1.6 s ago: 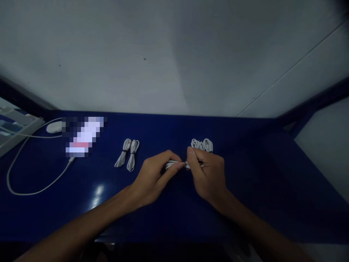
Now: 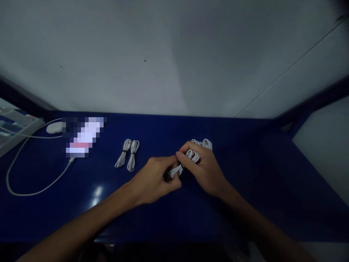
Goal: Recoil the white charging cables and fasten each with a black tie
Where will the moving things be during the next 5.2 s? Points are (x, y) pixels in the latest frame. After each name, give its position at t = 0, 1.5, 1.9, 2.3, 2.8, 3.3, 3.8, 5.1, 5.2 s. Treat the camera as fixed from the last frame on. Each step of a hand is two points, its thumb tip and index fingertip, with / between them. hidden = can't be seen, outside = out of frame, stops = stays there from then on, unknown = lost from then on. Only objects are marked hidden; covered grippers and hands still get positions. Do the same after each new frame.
coiled white charging cable: (184, 164) (190, 163) (190, 163) (192, 160) (194, 157) (193, 156) (192, 154) (198, 153) (196, 151)
left hand: (177, 178)/(175, 177) (190, 178)/(188, 183) (190, 178)/(188, 181) (189, 177)/(192, 177) (189, 174)/(192, 175) (186, 169)/(189, 170) (185, 164)/(187, 168) (187, 167)/(186, 153) (187, 169)/(186, 155)
right hand: (177, 154)/(179, 162) (179, 148)/(184, 161) (180, 146)/(189, 163) (184, 143)/(191, 158) (186, 141)/(193, 156) (188, 140)/(193, 154) (192, 137)/(191, 152) (194, 148)/(195, 155) (190, 147)/(192, 152)

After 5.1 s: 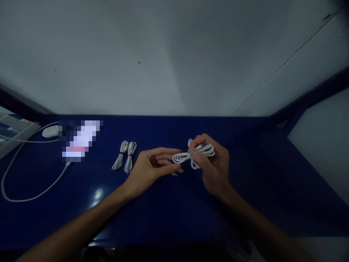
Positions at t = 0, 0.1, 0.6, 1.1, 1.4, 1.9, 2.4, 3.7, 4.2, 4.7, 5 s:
coiled white charging cable: (194, 154) (191, 152) (185, 149) (182, 145) (181, 143) (203, 134) (218, 150) (208, 154) stops
coiled white charging cable: (130, 156) (130, 156) (130, 156) (130, 156) (130, 156) (130, 156) (130, 156) (130, 156) (131, 158) (148, 167) (164, 156)
black twist tie: (130, 155) (130, 155) (130, 155) (130, 155) (130, 155) (130, 155) (130, 155) hidden (131, 157) (149, 163) (164, 154)
left hand: (183, 167)/(182, 154) (183, 169)/(182, 155) (183, 168)/(178, 156) (182, 164)/(182, 156) (183, 167)/(182, 153) (179, 171)/(178, 152) (179, 170)/(180, 154) (172, 158)/(173, 149) (133, 156)/(126, 159) (152, 163)/(146, 165) (169, 155)/(165, 156)
right hand: (190, 148)/(191, 155) (186, 148)/(188, 152) (180, 147)/(176, 147) (181, 145)/(173, 138) (179, 143)/(173, 138) (197, 135)/(201, 136) (214, 147)/(218, 147) (206, 141)/(206, 144) (151, 208)/(155, 209) (153, 192)/(154, 197) (167, 159)/(165, 161)

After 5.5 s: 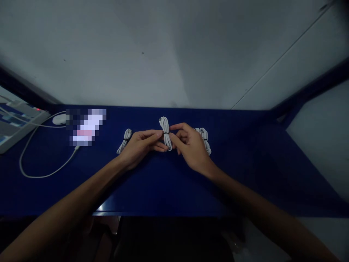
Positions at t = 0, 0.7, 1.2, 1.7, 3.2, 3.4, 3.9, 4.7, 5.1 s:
coiled white charging cable: (166, 134) (169, 138) (168, 146) (166, 145) (166, 137) (164, 136) (163, 139) (164, 153) (162, 140)
black twist tie: (166, 133) hidden hidden (167, 148) (172, 141) (170, 141) (168, 143) (168, 164) (167, 143)
left hand: (165, 134)/(168, 137) (171, 148)/(169, 141) (170, 152)/(169, 145) (170, 153)/(166, 144) (170, 145)/(171, 138) (168, 144)/(169, 136) (168, 144)/(168, 138) (166, 162)/(174, 152) (165, 143)/(170, 136)
right hand: (169, 135)/(169, 132) (169, 146)/(168, 144) (165, 149)/(167, 150) (167, 145)/(168, 150) (173, 138)/(173, 149) (172, 141)/(171, 142) (171, 144)/(169, 144) (169, 162)/(170, 166) (172, 144)/(169, 144)

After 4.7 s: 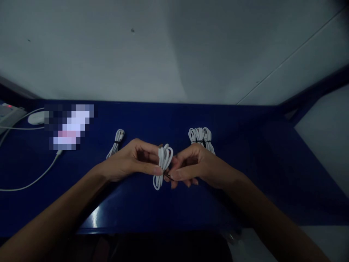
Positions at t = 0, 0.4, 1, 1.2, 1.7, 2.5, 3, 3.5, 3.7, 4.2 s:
coiled white charging cable: (162, 166) (160, 149) (160, 145) (160, 143) (159, 141) (164, 144) (163, 146) (164, 148) stops
black twist tie: (167, 175) (166, 149) (166, 147) (167, 147) (167, 148) (171, 148) (169, 149) hidden hidden hidden
left hand: (165, 174)/(175, 161) (164, 149)/(170, 140) (164, 149)/(163, 141) (167, 151)/(161, 141) (165, 149)/(161, 143) (167, 153)/(166, 144) (169, 154)/(166, 146) (168, 156)/(166, 145) (168, 157)/(164, 146) (168, 156)/(170, 148)
right hand: (169, 175)/(170, 180) (172, 151)/(169, 151) (166, 150)/(171, 153) (167, 150)/(174, 159) (168, 147)/(171, 156) (175, 146)/(171, 150) (173, 148)/(172, 151) (177, 146)/(170, 148) (176, 146)/(169, 148) (174, 148)/(173, 157)

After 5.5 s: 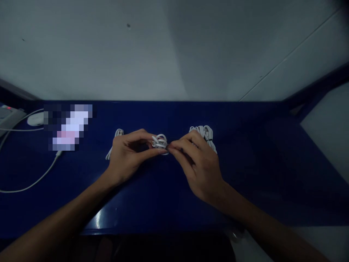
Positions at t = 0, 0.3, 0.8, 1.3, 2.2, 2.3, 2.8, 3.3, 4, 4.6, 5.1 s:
coiled white charging cable: (160, 143) (161, 147) (159, 142) (161, 145) (158, 143) (156, 141) (133, 129) (146, 140) (148, 142) (146, 143) (147, 145)
left hand: (167, 153)/(163, 143) (165, 153)/(165, 143) (166, 150)/(159, 142) (167, 153)/(161, 144) (163, 146)/(160, 139) (161, 143)/(158, 137) (141, 124)/(140, 120) (163, 141)/(159, 149) (168, 144)/(160, 152) (165, 144)/(160, 153) (150, 128)/(163, 134)
right hand: (173, 149)/(166, 150) (169, 149)/(167, 156) (172, 149)/(167, 148) (172, 148)/(167, 151) (171, 151)/(169, 152) (171, 150)/(169, 151) (172, 148)/(170, 151) (172, 147)/(170, 148) (174, 144)/(169, 148) (179, 140)/(174, 143) (181, 143)/(175, 145)

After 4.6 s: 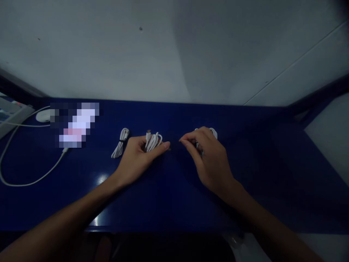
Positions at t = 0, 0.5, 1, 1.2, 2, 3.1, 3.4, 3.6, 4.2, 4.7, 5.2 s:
coiled white charging cable: (153, 142) (154, 145) (167, 147) (168, 150) (164, 157) (166, 150) (166, 148) (167, 147) (170, 148) (170, 148) (173, 150)
left hand: (172, 143)/(166, 153) (158, 127)/(170, 134) (163, 134)/(178, 137) (166, 136)/(181, 137) (171, 143)/(186, 146) (161, 131)/(172, 132) (160, 129)/(171, 130) (159, 128)/(171, 128) (160, 130)/(175, 123) (161, 130)/(178, 125) (164, 133)/(181, 129)
right hand: (185, 140)/(181, 143) (187, 144)/(181, 145) (182, 145)/(180, 144) (184, 143)/(181, 140) (172, 149)/(170, 150) (188, 135)/(177, 142) (190, 134)/(178, 142) (187, 137)/(176, 138) (181, 141)/(173, 144) (180, 144)/(171, 138) (176, 148)/(182, 150)

